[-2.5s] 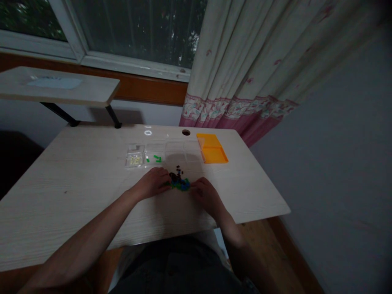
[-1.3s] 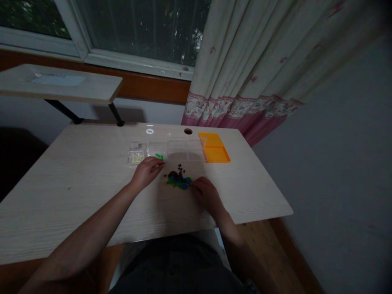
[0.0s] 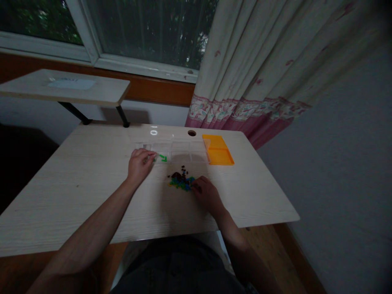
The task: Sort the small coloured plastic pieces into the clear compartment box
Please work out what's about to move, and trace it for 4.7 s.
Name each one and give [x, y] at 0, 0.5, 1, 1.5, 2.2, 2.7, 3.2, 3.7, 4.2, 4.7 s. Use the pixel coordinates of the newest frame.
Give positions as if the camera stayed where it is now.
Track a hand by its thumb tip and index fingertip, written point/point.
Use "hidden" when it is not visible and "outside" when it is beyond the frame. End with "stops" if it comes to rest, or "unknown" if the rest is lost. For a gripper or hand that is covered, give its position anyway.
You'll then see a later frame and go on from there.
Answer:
small green plastic piece: [191, 185] [186, 169] [161, 154] [161, 156] [161, 156] [161, 156] [161, 156] [161, 156] hidden hidden
small green plastic piece: hidden hidden hidden hidden hidden hidden hidden [171, 176] [159, 160] [155, 157]
left hand: [155, 155]/[156, 154] [153, 154]/[154, 153] [152, 153]/[154, 151] [174, 183]/[175, 178] [174, 185]/[173, 181] [174, 185]/[173, 181] [174, 183]/[173, 181] [173, 178]/[171, 176] [159, 161]/[158, 160] [154, 157]/[155, 154]
right hand: [194, 187]/[191, 186] [187, 170]/[185, 170] [162, 153]/[162, 153] [187, 179]/[183, 177] [198, 180]/[194, 178] [198, 179]/[194, 179] [202, 177]/[197, 175] [198, 180]/[196, 180] [197, 177]/[196, 178] [196, 176]/[194, 176]

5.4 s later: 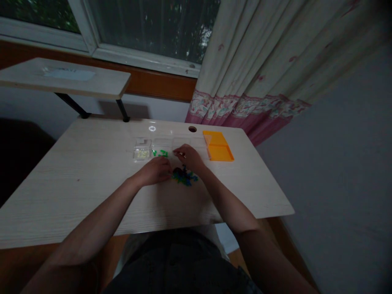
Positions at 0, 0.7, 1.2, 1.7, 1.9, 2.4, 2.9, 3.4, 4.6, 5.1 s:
small green plastic piece: hidden hidden [173, 174] [159, 153] [158, 151] hidden hidden hidden hidden hidden
small green plastic piece: hidden hidden [194, 174] [170, 152] hidden hidden hidden hidden hidden hidden
small green plastic piece: hidden hidden hidden hidden hidden hidden [173, 172] [166, 156] hidden hidden
small green plastic piece: hidden hidden hidden hidden hidden hidden [196, 175] [169, 151] hidden hidden
left hand: [172, 177]/[172, 174] [175, 179]/[173, 177] [175, 176]/[173, 175] [158, 153]/[157, 152] [156, 151]/[158, 149] [172, 172]/[175, 171] [174, 175]/[174, 174] [169, 164]/[168, 164] [177, 180]/[179, 177] [178, 179]/[178, 176]
right hand: [176, 154]/[174, 153] [193, 174]/[190, 172] [196, 173]/[192, 174] [174, 153]/[170, 152] [176, 150]/[172, 149] [199, 171]/[196, 168] [198, 173]/[196, 174] [171, 151]/[171, 151] [186, 186]/[185, 181] [187, 184]/[187, 181]

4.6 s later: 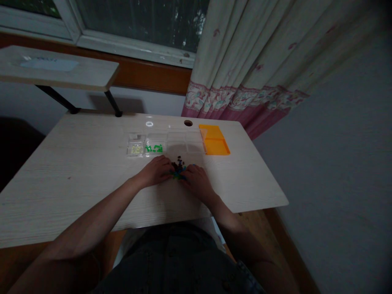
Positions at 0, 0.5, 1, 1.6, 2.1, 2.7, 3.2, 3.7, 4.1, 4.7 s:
small green plastic piece: hidden [174, 170] [156, 148] hidden hidden hidden hidden hidden hidden hidden
bunch of small green plastic pieces: hidden [183, 172] [181, 162] [177, 161] [178, 160] [178, 158] [178, 159] stops
small green plastic piece: hidden hidden hidden [161, 154] [163, 153] [153, 145] [153, 144] hidden hidden hidden
small green plastic piece: hidden hidden hidden hidden hidden hidden hidden [173, 162] [173, 162] [155, 148]
left hand: [173, 175]/[174, 172] [173, 174]/[173, 171] [157, 152]/[156, 150] [162, 157]/[162, 154] [163, 156]/[164, 155] [153, 145]/[154, 144] [152, 145]/[154, 142] [172, 164]/[177, 159] [172, 164]/[176, 161] [156, 149]/[157, 148]
right hand: [182, 180]/[181, 175] [183, 179]/[182, 176] [181, 166]/[180, 162] [178, 164]/[176, 161] [181, 163]/[178, 160] [180, 161]/[179, 159] [179, 161]/[178, 160] [175, 165]/[174, 162] [175, 164]/[174, 162] [178, 162]/[176, 160]

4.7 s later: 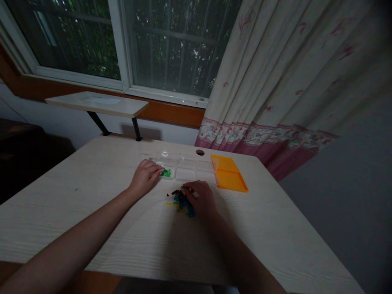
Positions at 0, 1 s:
left hand: [163, 171]/[165, 170] [178, 190]/[182, 188]

